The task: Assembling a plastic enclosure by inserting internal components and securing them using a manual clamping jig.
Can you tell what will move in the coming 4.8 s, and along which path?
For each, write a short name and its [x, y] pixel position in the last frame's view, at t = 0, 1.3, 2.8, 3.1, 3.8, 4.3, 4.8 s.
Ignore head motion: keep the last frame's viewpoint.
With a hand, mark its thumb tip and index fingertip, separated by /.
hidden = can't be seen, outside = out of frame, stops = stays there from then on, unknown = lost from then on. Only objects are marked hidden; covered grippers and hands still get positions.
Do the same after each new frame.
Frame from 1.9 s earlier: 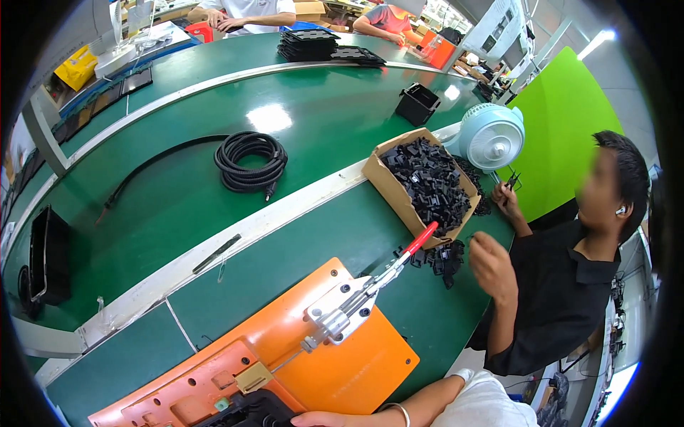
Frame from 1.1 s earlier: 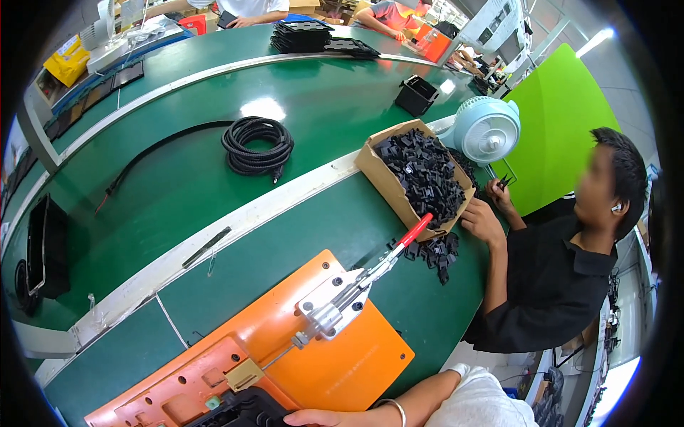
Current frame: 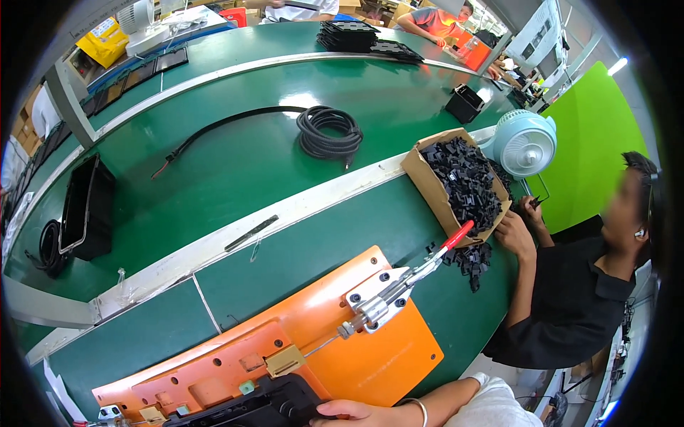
black plastic enclosure: [256, 409] [245, 426] [244, 425] [245, 425] [249, 424] [258, 412] [255, 420]
right hand: outside outside outside outside outside [306, 386]/[273, 373] [194, 167]/[188, 161]

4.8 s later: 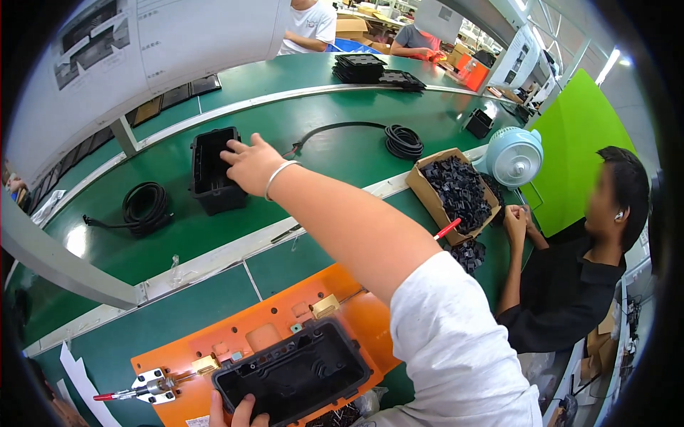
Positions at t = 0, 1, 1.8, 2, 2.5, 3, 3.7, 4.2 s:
black plastic enclosure: [218, 169] [179, 283] [189, 272] stops
clear bag of metal pins: [340, 415] [340, 415] outside outside outside outside stops
left hand: [291, 424]/[262, 418] outside/[267, 416] outside outside outside outside outside outside
right hand: [241, 179]/[235, 174] [257, 335]/[254, 307] outside/[388, 419] outside/[373, 404] [379, 412]/[390, 401] [360, 403]/[371, 397] [426, 304]/[433, 297] [399, 260]/[403, 248]

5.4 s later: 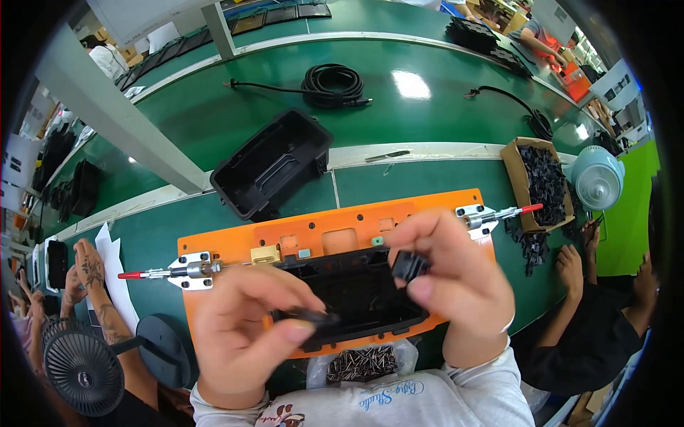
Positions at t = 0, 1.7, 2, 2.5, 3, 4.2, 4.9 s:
small black plastic latch: [310, 316] [272, 268] [260, 270] [263, 267] [266, 268] [275, 268] [280, 263]
small black plastic latch: [409, 267] [486, 210] [496, 223] [401, 222] [387, 228] stops
left hand: [311, 324]/[289, 299] [266, 284]/[245, 252] [252, 283]/[242, 259] [251, 282]/[240, 253] [262, 281]/[257, 254] [269, 275]/[264, 256] [272, 274]/[276, 254]
right hand: [401, 293]/[388, 241] [515, 189]/[484, 192] [538, 226]/[497, 224] [405, 229]/[399, 212] [390, 238]/[387, 225] [385, 234]/[386, 225] [385, 300]/[391, 270]

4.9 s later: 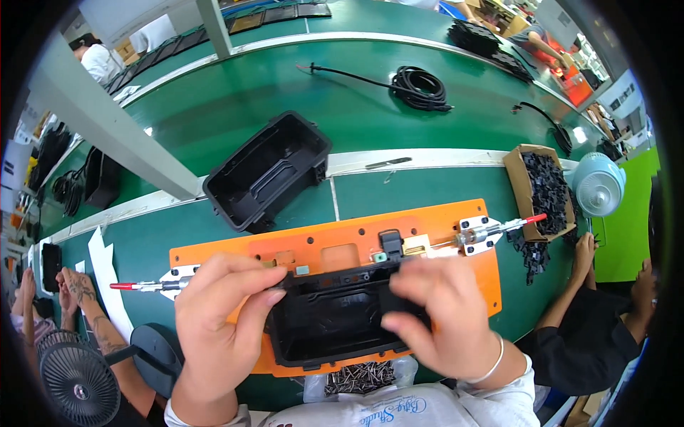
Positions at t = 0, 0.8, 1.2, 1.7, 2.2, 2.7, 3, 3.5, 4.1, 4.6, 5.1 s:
small black plastic latch: [280, 282] [284, 264] stops
left hand: [271, 291]/[275, 271] [269, 268]/[273, 259] [272, 269]/[278, 261] [278, 269]/[288, 245] [342, 411]/[342, 393] [337, 399]/[336, 393] [336, 410]/[347, 403] [245, 293]/[237, 286] [248, 285]/[246, 275] [249, 286]/[245, 276] [247, 294]/[257, 275]
right hand: [389, 317]/[397, 288] [356, 373]/[363, 344] [358, 375]/[363, 345] [355, 372]/[360, 343] [376, 398]/[373, 389] [378, 390]/[377, 384] [428, 322]/[431, 321] [426, 249]/[432, 246] [425, 256]/[429, 246] [428, 259]/[430, 245] [552, 204]/[555, 200]

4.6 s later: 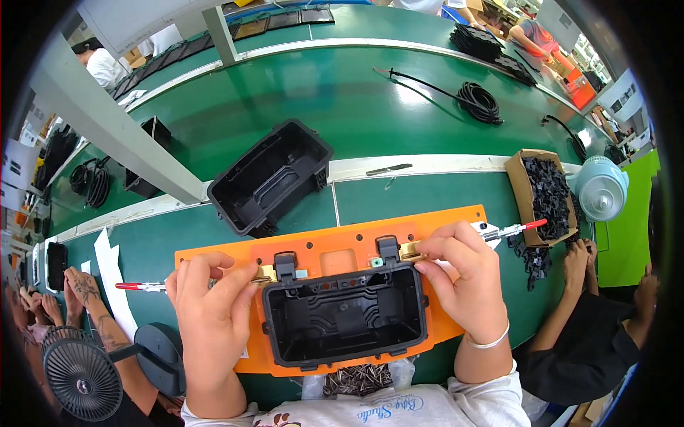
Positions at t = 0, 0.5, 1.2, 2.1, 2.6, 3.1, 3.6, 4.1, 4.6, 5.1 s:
black plastic enclosure: [344, 316] [344, 316] [344, 316] [344, 316] [344, 316] [344, 316] [344, 316] [344, 316] [342, 316] [448, 167]
red-handled toggle clamp: [497, 234] [491, 238] [487, 237] [492, 235] [462, 244] [460, 238] [454, 242] [482, 236] [488, 236] [488, 236]
red-handled toggle clamp: [157, 287] [157, 287] [157, 287] [157, 287] [157, 287] [183, 275] [207, 284] [159, 282] [177, 287] [177, 287]
left hand: [250, 289]/[246, 279] [248, 297]/[258, 279] [246, 300]/[259, 279] [253, 297]/[264, 278] [227, 287]/[222, 251] [111, 275]/[120, 266] [212, 274]/[209, 269] [104, 264]/[95, 253] [267, 320]/[243, 300] [322, 397]/[283, 346]
right hand: [425, 264]/[426, 251] [551, 208]/[554, 204] [527, 210]/[538, 214] [558, 209]/[548, 198] [445, 251]/[459, 229] [452, 241]/[464, 235] [440, 245]/[463, 237] [557, 208]/[568, 201] [391, 298]/[422, 282] [517, 163]/[527, 174]

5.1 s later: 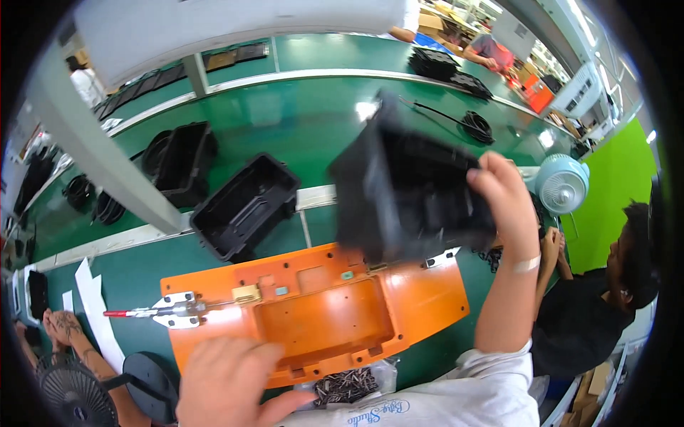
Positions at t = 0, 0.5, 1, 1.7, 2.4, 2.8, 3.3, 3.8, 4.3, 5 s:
black plastic enclosure: [411, 187] [405, 118] [441, 116] stops
black plastic enclosure: [185, 162] [185, 162] [185, 162] [309, 89] [331, 320] [324, 323] [316, 313] [317, 314] [325, 316] [324, 347]
small black plastic latch: hidden hidden hidden hidden hidden hidden hidden [494, 257] [456, 272] [271, 319]
left hand: [315, 400]/[274, 354] [342, 381]/[338, 331] [338, 363]/[331, 311] [335, 357]/[327, 310] [234, 399]/[219, 384] [277, 365]/[261, 347] [290, 362]/[273, 337] [291, 363]/[275, 340] [285, 364]/[273, 345] [278, 335]/[257, 300]
right hand: [472, 176]/[482, 184] [401, 124]/[418, 109] [248, 144]/[226, 128] [311, 120]/[316, 110] [348, 370]/[344, 363] [388, 342]/[397, 313] [475, 261]/[486, 257] [503, 247]/[496, 242] [493, 252]/[492, 249] [381, 306]/[348, 251]

